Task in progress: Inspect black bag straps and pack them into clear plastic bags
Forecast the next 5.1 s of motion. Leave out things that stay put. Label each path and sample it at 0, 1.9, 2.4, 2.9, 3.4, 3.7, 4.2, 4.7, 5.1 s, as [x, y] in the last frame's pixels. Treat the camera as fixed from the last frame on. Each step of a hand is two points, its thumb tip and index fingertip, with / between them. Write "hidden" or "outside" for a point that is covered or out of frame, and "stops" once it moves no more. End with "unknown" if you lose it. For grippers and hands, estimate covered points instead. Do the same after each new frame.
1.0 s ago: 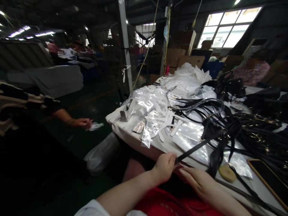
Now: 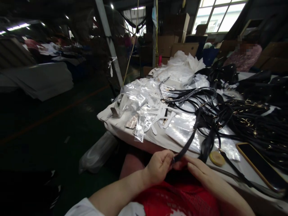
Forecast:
black bag strap: [191, 139] hidden [208, 162] [243, 145] [265, 133] [266, 134] [264, 139] [269, 132] [261, 116]
clear plastic sleeve: [173, 160] hidden hidden [217, 147] [242, 136] [244, 134] [251, 140] [248, 142] [233, 140]
left hand: [174, 153]/[175, 165] [187, 164]/[186, 169] [188, 157]/[188, 169] [218, 149]/[213, 161] [251, 133]/[234, 144] [253, 131]/[243, 140] [260, 130]/[253, 134] [267, 135]/[249, 147] [243, 119]/[238, 137]

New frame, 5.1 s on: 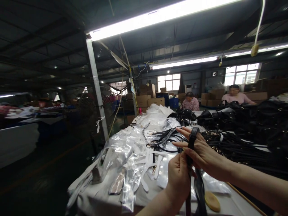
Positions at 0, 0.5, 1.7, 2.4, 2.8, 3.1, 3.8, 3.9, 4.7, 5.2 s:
black bag strap: [190, 147] [186, 155] [191, 164] [188, 160] [192, 158] [190, 147] [192, 151] [190, 148] [189, 153] [186, 149]
clear plastic sleeve: [189, 167] [181, 164] [189, 179] [187, 169] [189, 174] [185, 167] [190, 176] [189, 176] [186, 169] [184, 164]
left hand: [183, 151]/[193, 164] [175, 153]/[185, 163] [202, 188]/[198, 190] [182, 158]/[193, 168] [188, 158]/[193, 165] [183, 152]/[188, 151] [189, 159]/[191, 160] [189, 157]/[192, 158] [182, 149]/[192, 152] [177, 153]/[189, 165]
right hand: [184, 151]/[173, 144] [182, 135]/[176, 142] [185, 132]/[176, 143] [187, 134]/[177, 144] [186, 139]/[177, 140] [185, 133]/[179, 136] [184, 134]/[180, 142] [182, 138]/[178, 142] [188, 128]/[179, 131] [185, 120]/[178, 124]

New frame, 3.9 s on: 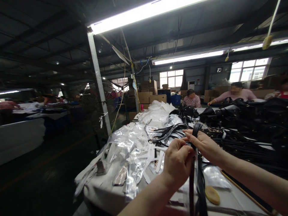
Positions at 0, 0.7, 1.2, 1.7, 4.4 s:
black bag strap: [194, 144] [190, 150] [182, 147] [161, 150] [153, 197]
clear plastic sleeve: [192, 171] [189, 164] [187, 159] [171, 161] [145, 211]
left hand: [192, 152]/[195, 154] [185, 145]/[195, 148] [180, 149]/[191, 160] [166, 138]/[178, 145] [88, 182]/[90, 195]
right hand: [185, 133]/[180, 137] [192, 123]/[183, 127] [189, 115]/[181, 119] [175, 108]/[170, 117] [190, 165]/[190, 165]

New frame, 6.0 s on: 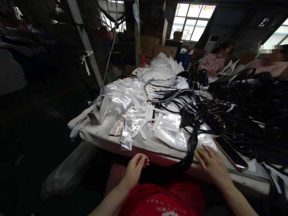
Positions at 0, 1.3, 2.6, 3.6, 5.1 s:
clear plastic sleeve: [173, 132] [172, 132] outside [163, 164] [164, 168]
left hand: [147, 155]/[147, 160] [148, 157]/[149, 161] outside/[9, 152] [168, 176]/[165, 172] [168, 178]/[165, 178]
right hand: [199, 156]/[198, 150] [172, 129]/[171, 131] unknown

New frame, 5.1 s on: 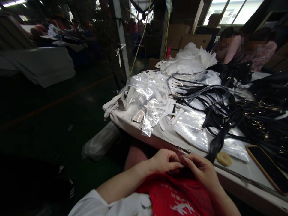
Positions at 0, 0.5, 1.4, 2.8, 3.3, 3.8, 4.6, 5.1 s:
clear plastic sleeve: [181, 160] [183, 161] [182, 156] hidden [179, 154] [188, 159] [185, 165] [186, 165]
black bag strap: hidden hidden [211, 114] [207, 116] [236, 123] [282, 166] [240, 159] [209, 154]
right hand: [185, 160]/[183, 160] [186, 160]/[185, 163] [178, 162]/[186, 166] [205, 118]/[206, 118] [241, 118]/[240, 123] [256, 171]/[250, 166] [237, 157]/[236, 154] [207, 153]/[203, 149]

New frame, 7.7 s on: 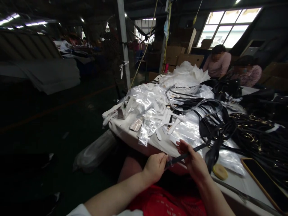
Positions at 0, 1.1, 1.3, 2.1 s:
clear plastic sleeve: [169, 162] [172, 156] [179, 149] [186, 161]
black bag strap: [187, 155] [187, 152] [191, 149] [196, 152]
left hand: [167, 155]/[165, 166] [171, 148]/[171, 156] [176, 142]/[177, 151] [185, 155]/[182, 167]
right hand: [186, 145]/[180, 143] [185, 150]/[179, 142] [184, 149]/[179, 142] [199, 146]/[201, 150]

